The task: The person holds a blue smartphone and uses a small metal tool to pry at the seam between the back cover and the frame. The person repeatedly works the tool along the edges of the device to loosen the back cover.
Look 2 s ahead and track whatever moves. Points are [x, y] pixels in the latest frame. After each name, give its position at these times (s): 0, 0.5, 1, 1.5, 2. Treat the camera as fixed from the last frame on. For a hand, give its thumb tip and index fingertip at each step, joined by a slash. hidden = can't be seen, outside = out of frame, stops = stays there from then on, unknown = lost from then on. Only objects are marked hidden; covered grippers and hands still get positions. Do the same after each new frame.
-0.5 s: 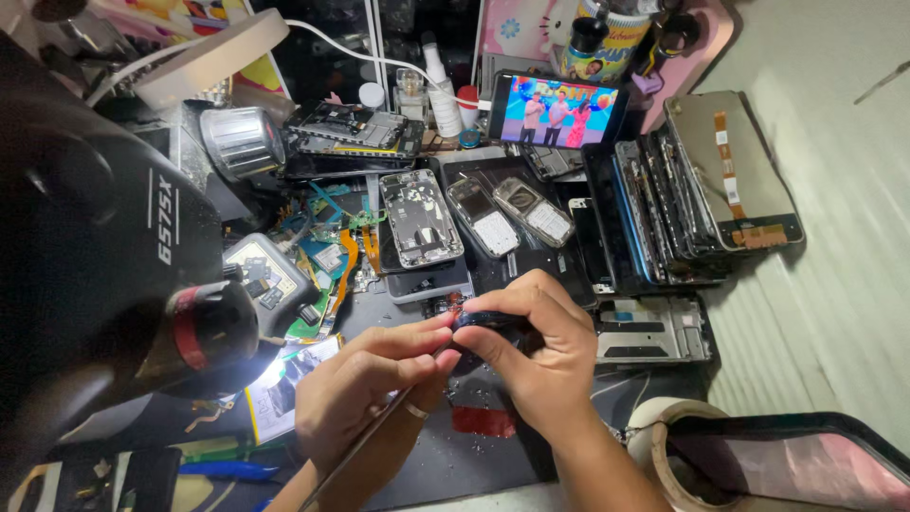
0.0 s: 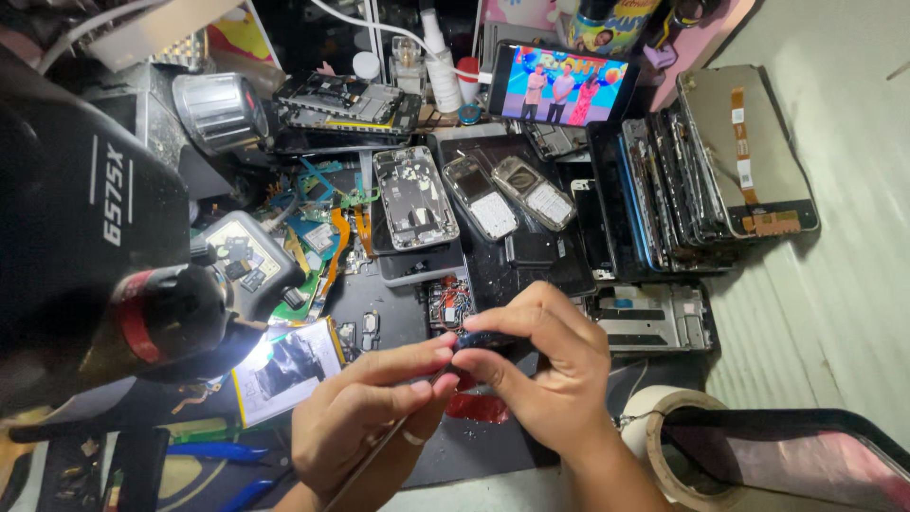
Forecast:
blue smartphone: [498, 350] [497, 361] [491, 369] [486, 374] [481, 377]
left hand: [447, 379]/[420, 387] [454, 395]/[429, 397] [435, 387]/[408, 406] [440, 412]/[435, 394] [461, 388]/[424, 417]
right hand: [457, 359]/[478, 321] [460, 373]/[476, 328] [450, 381]/[472, 341] [444, 377]/[471, 341] [493, 367]/[477, 350]

